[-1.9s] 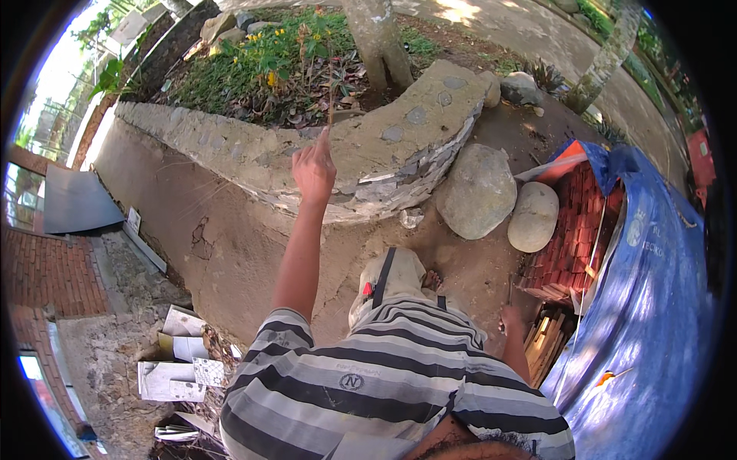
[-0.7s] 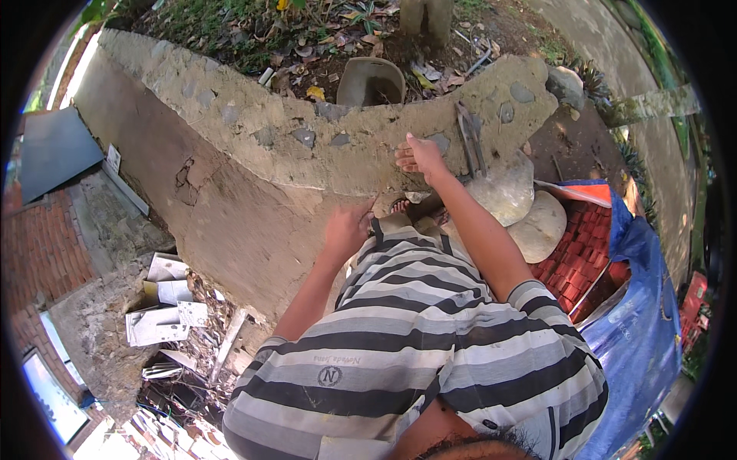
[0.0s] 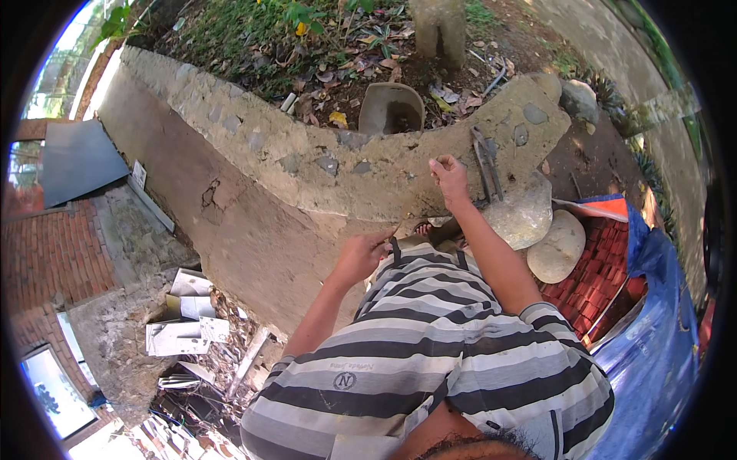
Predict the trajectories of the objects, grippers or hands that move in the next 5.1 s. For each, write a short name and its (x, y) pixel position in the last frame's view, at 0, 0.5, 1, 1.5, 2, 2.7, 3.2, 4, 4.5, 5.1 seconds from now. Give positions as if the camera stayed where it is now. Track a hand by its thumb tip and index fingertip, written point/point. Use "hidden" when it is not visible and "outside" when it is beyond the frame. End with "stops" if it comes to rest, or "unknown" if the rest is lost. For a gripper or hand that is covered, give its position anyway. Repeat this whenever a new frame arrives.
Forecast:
blue tarp: (651, 345) (651, 345) (651, 345) (651, 345) hidden hidden hidden (659, 412) hidden hidden
left hand: (383, 245)/(392, 228) (332, 185)/(328, 169) (336, 185)/(319, 165) (334, 163)/(310, 148) (502, 156)/(498, 130) (501, 193)/(490, 169) (617, 279)/(618, 273) (642, 276)/(641, 269) (628, 292)/(632, 287) (630, 294)/(633, 291)
right hand: (433, 157)/(433, 160) (495, 192)/(489, 192) (502, 315)/(499, 318) (535, 307)/(537, 306) (622, 292)/(619, 288) (627, 298)/(625, 293) (643, 294)/(641, 289) (646, 287)/(644, 282) (638, 294)/(637, 289) (636, 297)/(635, 291)

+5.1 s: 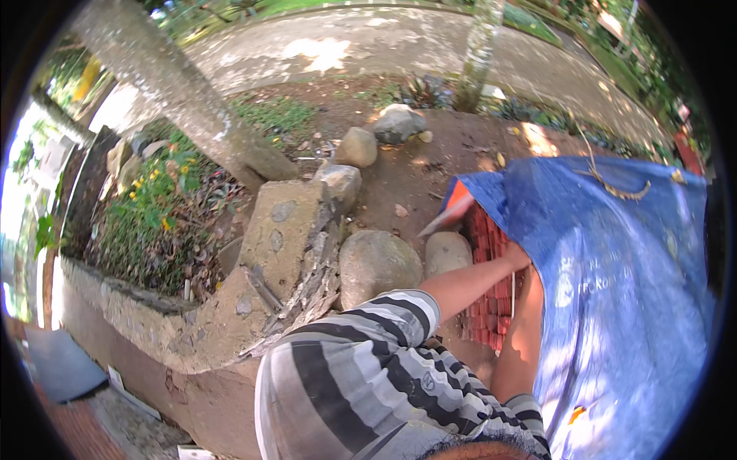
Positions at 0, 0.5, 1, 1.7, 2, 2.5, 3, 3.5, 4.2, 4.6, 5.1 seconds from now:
blue tarp: (616, 287) (628, 301) (635, 313) (641, 307) (639, 301) (637, 297) (640, 304) (629, 314) (630, 323) (626, 327) (615, 322)
left hand: (537, 251)/(540, 243) (530, 259)/(533, 249) (531, 264)/(533, 250) (531, 276)/(535, 260) (540, 271)/(541, 255) (545, 265)/(528, 260) (553, 240)/(531, 243) (559, 233)/(551, 238) (557, 239)/(544, 231) (548, 242)/(541, 242) (531, 268)/(522, 232)
right hand: (539, 249)/(535, 244) (538, 259)/(534, 253) (541, 262)/(538, 257) (537, 270)/(533, 263) (535, 271)/(531, 263) (533, 274)/(529, 266) (550, 260)/(547, 255) (558, 247)/(550, 247) (559, 243)/(546, 245) (553, 249)/(541, 247) (537, 281)/(526, 269)

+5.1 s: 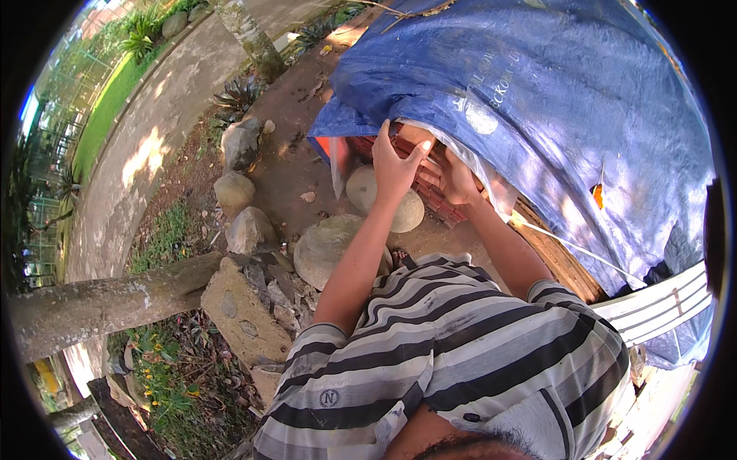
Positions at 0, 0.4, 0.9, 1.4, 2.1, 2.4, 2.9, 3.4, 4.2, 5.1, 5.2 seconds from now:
long wooden plank: (412, 138) (404, 142) (379, 212) (392, 220) (421, 217) (428, 242) (434, 272) (416, 352) (441, 399) (323, 408) (314, 411)
blue tarp: (547, 103) (545, 127) stops
left hand: (426, 143)/(389, 123) (425, 154)/(395, 134) (359, 291)/(324, 270) (368, 289)/(346, 268) (392, 286)/(365, 278) (373, 331)/(353, 325) (389, 361)/(369, 350) (358, 432)/(364, 436) outside outside outside
right hand: (445, 143)/(427, 143) (426, 143)/(408, 140) (449, 156)/(423, 159) (428, 159)/(417, 166) (430, 212)/(407, 218) (487, 181)/(457, 181) (485, 175)/(471, 177) (438, 295)/(428, 301) (436, 408)/(436, 405) (317, 433)/(330, 425) (309, 433)/(326, 424)

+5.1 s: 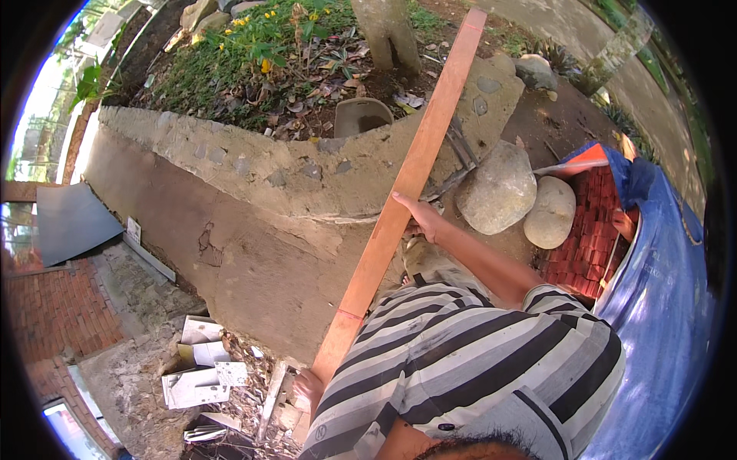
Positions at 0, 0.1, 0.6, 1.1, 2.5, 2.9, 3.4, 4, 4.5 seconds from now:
long wooden plank: (403, 198) (393, 188) (387, 185) (384, 191) (377, 175) stops
metal pincers: (461, 145) (461, 145) (461, 145) (454, 133) (478, 131) stops
thin string wound on a stick: hidden hidden hidden hidden (317, 170) (251, 124) (266, 187) (285, 174) (309, 156)
left hand: (303, 374)/(307, 378) (297, 371)/(301, 376) (283, 345)/(284, 354) (307, 282)/(315, 289) (318, 184)/(321, 173) (244, 137)/(251, 125) (279, 191)/(274, 187) (304, 179)/(299, 170) (309, 156)/(306, 154)
right hand: (396, 197)/(394, 212) (385, 188)/(388, 207) (415, 191)/(423, 201) (456, 150)/(467, 134) (471, 204)/(472, 197) (473, 196)/(474, 190) (484, 211)/(485, 206) (473, 199)/(472, 191) (439, 171)/(438, 163)

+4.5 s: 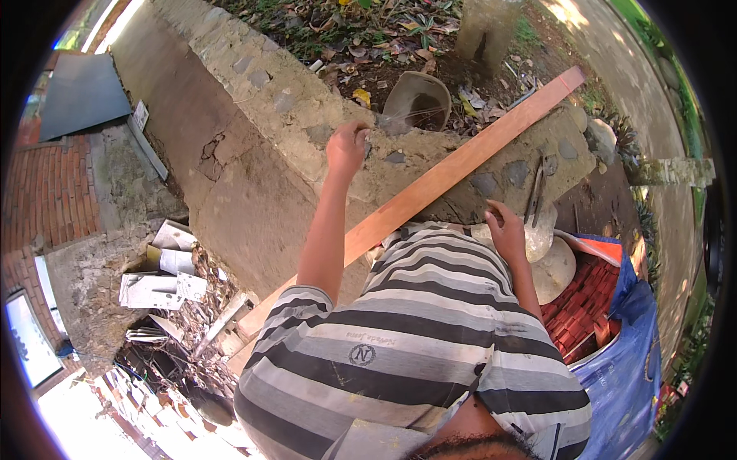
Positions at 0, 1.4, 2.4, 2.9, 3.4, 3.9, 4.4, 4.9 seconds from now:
thin string wound on a stick: (366, 131) (402, 164) (431, 144) (337, 71) outside (72, 99) hidden (165, 89)
left hand: (366, 130)/(363, 127) (406, 172)/(399, 162) (426, 159)/(423, 157) (353, 73)/(373, 89) outside (72, 104)/(71, 111) unknown
right hand: (488, 214)/(490, 203) (445, 188)/(445, 183) (454, 137)/(447, 137) (497, 133)/(486, 131) (489, 94)/(473, 95) (605, 185)/(601, 179) (652, 239)/(649, 232) (653, 243)/(649, 235)

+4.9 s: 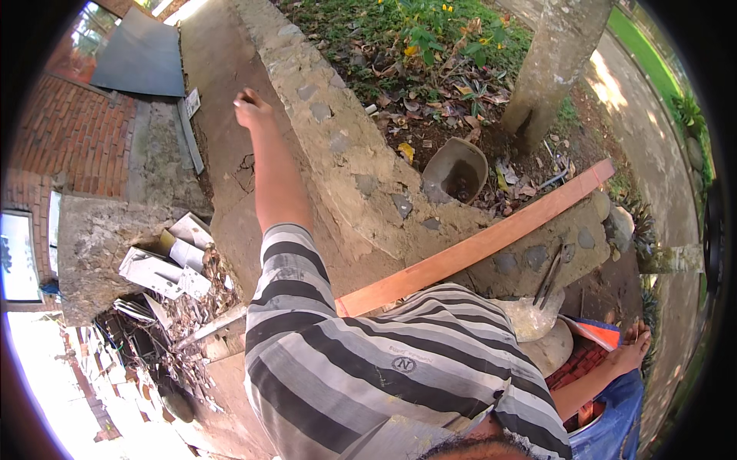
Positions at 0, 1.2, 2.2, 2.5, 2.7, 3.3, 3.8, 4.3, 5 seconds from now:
thin string wound on a stick: (245, 99) (417, 187) (550, 300) (570, 308) (570, 314) (562, 307) (569, 307) (565, 315) (572, 301)
left hand: (231, 105)/(241, 93) (377, 171)/(384, 167) (565, 288)/(563, 289) (561, 310)/(558, 309) (559, 324)/(557, 323) (567, 301)/(566, 299) (567, 301)/(567, 298) (557, 312)/(556, 314) (572, 277)/(573, 283)

